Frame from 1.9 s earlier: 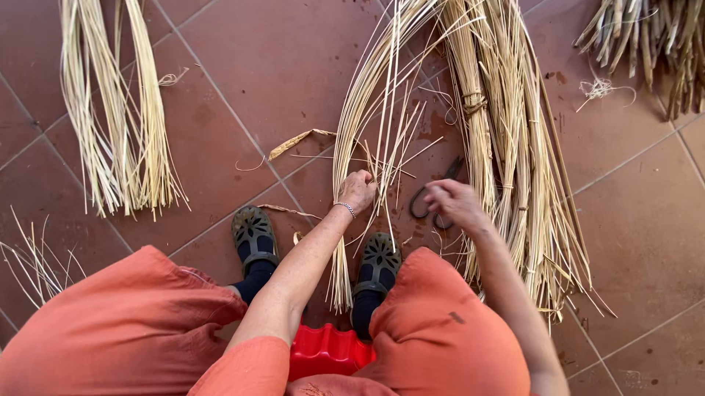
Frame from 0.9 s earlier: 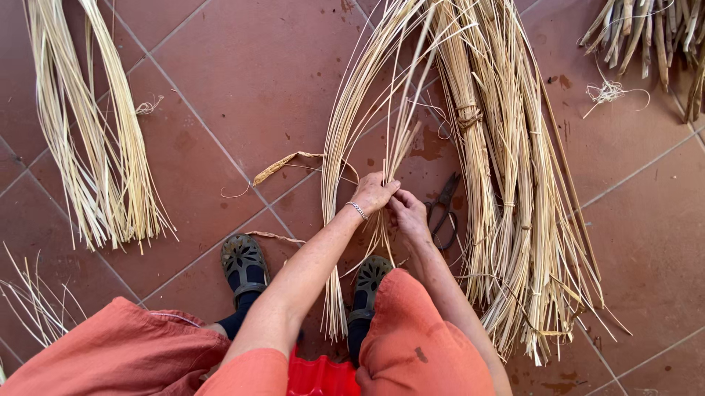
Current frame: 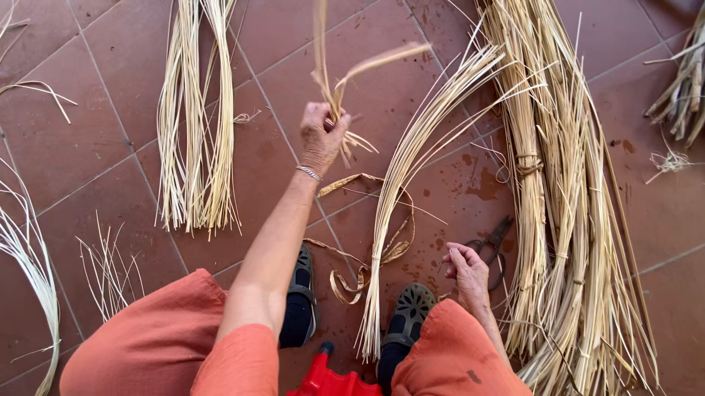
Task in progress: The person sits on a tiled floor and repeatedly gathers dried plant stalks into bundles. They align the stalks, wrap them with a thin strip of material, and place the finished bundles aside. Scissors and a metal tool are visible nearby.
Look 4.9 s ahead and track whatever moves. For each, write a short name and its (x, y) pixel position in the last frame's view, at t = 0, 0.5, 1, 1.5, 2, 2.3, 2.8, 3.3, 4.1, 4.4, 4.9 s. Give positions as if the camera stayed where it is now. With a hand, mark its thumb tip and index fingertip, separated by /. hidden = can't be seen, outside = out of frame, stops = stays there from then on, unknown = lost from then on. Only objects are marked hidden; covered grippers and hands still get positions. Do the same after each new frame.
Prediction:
few long loose stalks: (324, 79) (264, 71) (146, 130) (112, 166) (81, 187) outside (105, 209) outside (62, 363) (69, 380) (69, 380)
few short stalk pieces: (336, 110) (309, 105) (252, 145) (266, 177) (283, 167) (324, 149) (282, 181) (351, 91) (313, 75) (225, 116) (219, 179)
left hand: (349, 111)/(340, 112) (338, 115)/(338, 120) (316, 176)/(316, 165) (144, 133)/(173, 123) (80, 132)/(103, 132) outside (155, 137)/(165, 130) outside (109, 354)/(121, 347) (111, 267)/(112, 257) (147, 153)/(166, 137)
right hand: (452, 243)/(446, 238) (466, 206)/(461, 195) (309, 200)/(308, 172) (334, 227)/(324, 221) (352, 218)/(344, 216) (377, 206)/(371, 206) (357, 218)/(351, 209) (392, 144)/(391, 146) (347, 139)/(341, 130) (296, 190)/(293, 172) (298, 214)/(300, 207)

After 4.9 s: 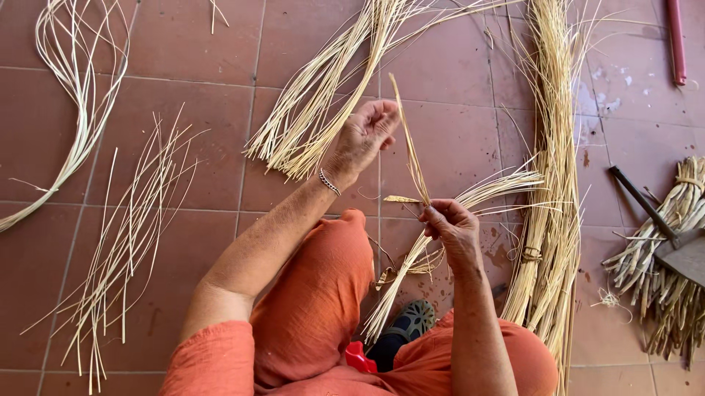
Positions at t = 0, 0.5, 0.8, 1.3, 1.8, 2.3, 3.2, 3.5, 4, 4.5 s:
pale tied stalk bundle: (427, 236) (427, 236) (427, 236) (427, 236) (427, 236) (427, 236) (454, 226) (467, 219) (493, 180) (464, 112)
few short stalk pieces: (413, 160) (406, 173) (409, 193) (411, 178) (313, 164) (237, 250) hidden hidden hidden hidden
left hand: (397, 121)/(398, 118) (388, 139)/(388, 139) (406, 166)/(411, 143) (379, 173)/(373, 176) (296, 184)/(297, 188) (234, 258)/(230, 254) (354, 197)/(361, 194) (359, 220)/(367, 214) (397, 225)/(398, 214) (448, 157)/(444, 141)
right hand: (429, 208)/(427, 205) (427, 214)/(423, 210) (425, 214)/(422, 208) (467, 214)/(466, 214) (463, 217)/(466, 216) (439, 260)/(441, 246) (389, 293)/(401, 289) (405, 272)/(405, 271) (416, 258)/(411, 243) (391, 252)/(396, 239)

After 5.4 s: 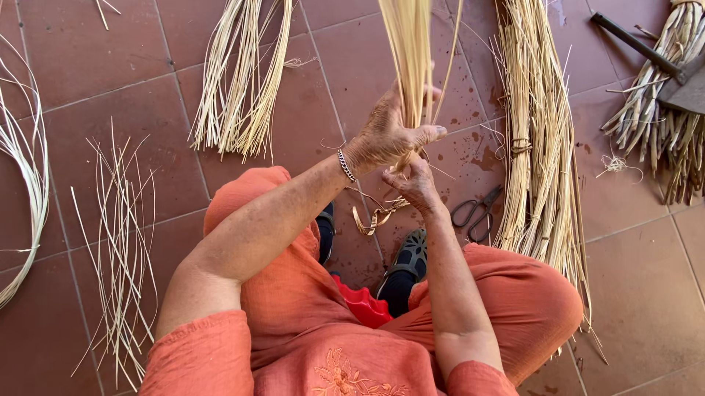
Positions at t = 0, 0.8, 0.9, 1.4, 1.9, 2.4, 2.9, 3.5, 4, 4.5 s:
pale tied stalk bundle: (412, 77) (388, 5) outside outside (483, 138) outside outside outside stops
long tied straw bundle: hidden hidden hidden hidden hidden hidden hidden (538, 210) (530, 185) (507, 158)
left hand: (441, 131)/(432, 78) (422, 84)/(416, 58) (420, 79)/(414, 56) (380, 29)/(395, 47) (329, 35)/(345, 22) (365, 127)/(373, 103) (344, 122)/(350, 109) (378, 155)/(386, 140) (361, 159)/(369, 146) (369, 166)/(378, 151)
right hand: (383, 172)/(391, 159) (373, 159)/(376, 160) (370, 158)/(374, 161) (365, 161)/(372, 158) (464, 178)/(468, 165) outside outside (532, 296)/(532, 296) (508, 256)/(507, 260) (484, 265)/(486, 264)

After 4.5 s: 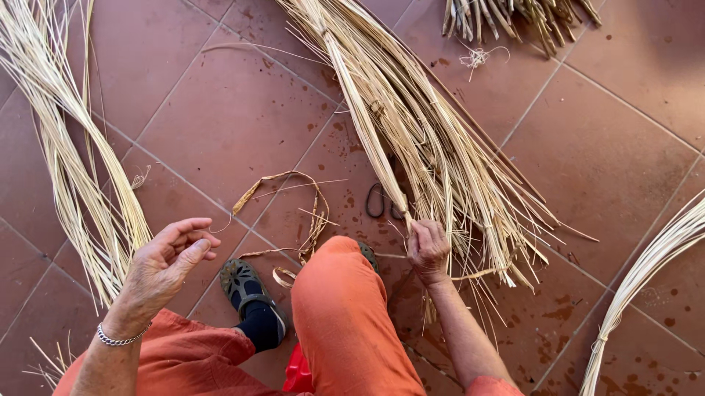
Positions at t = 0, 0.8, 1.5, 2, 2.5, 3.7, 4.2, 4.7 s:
long tied straw bundle: (361, 121) (388, 95) hidden hidden hidden hidden hidden hidden
short golden stalk bundle: hidden (432, 142) (414, 37) outside (186, 61) (193, 75) (220, 130) (226, 141)
left hand: (202, 247)/(207, 223) (202, 254)/(209, 232) (205, 247)/(211, 222) (175, 187)/(185, 166) (209, 190)/(231, 182) (168, 177)/(176, 165) outside outside
right hand: (419, 225)/(419, 223) (424, 165)/(429, 153) (441, 117)/(436, 114) (224, 57)/(209, 26) (212, 167)/(204, 145) (246, 158)/(235, 156) (289, 161)/(277, 170) (291, 160)/(282, 170)

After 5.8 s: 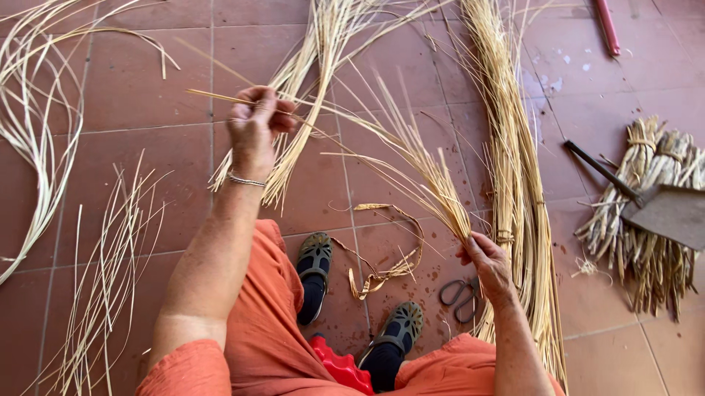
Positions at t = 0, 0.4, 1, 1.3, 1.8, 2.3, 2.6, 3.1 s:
short golden stalk bundle: (443, 192) (452, 191) (476, 181) (442, 176) (434, 187) (438, 190) (452, 194) (510, 179)
few thin golden stalks: (292, 110) (234, 106) (277, 131) (312, 120) (302, 125) (293, 123) (242, 102) (162, 108)
left hand: (270, 90)/(272, 91) (196, 83)/(200, 85) (281, 91)/(280, 87) (330, 99)/(342, 91) (316, 99)/(329, 110) (291, 88)/(305, 101) (213, 78)/(233, 90) (135, 83)/(159, 78)
right hand: (469, 240)/(459, 236) (486, 242)/(480, 233) (493, 231)/(484, 230) (477, 233)/(469, 230) (472, 237)/(464, 232) (473, 240)/(472, 227) (493, 247)/(492, 237) (522, 243)/(522, 234)

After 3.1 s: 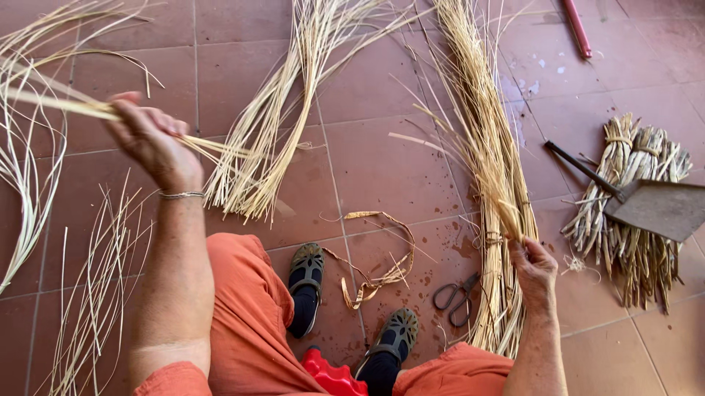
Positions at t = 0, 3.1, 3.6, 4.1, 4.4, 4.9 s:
short golden stalk bundle: (493, 181) (427, 170) (367, 164) (397, 165) (401, 177) (427, 179)
few thin golden stalks: (149, 126) (28, 275) (48, 289) stops
single thin stalk: hidden hidden hidden hidden (299, 141) (281, 145)
left hand: (121, 102)/(145, 97) (133, 223)/(116, 211) (265, 192)/(267, 182) (304, 142)/(309, 148) (271, 113)/(272, 105) (191, 105)/(208, 107)
right hand: (509, 243)/(508, 235) (428, 170)/(434, 172) (392, 201)/(386, 199) (428, 208)/(421, 204) (441, 221)/(436, 215) (462, 222)/(458, 214)

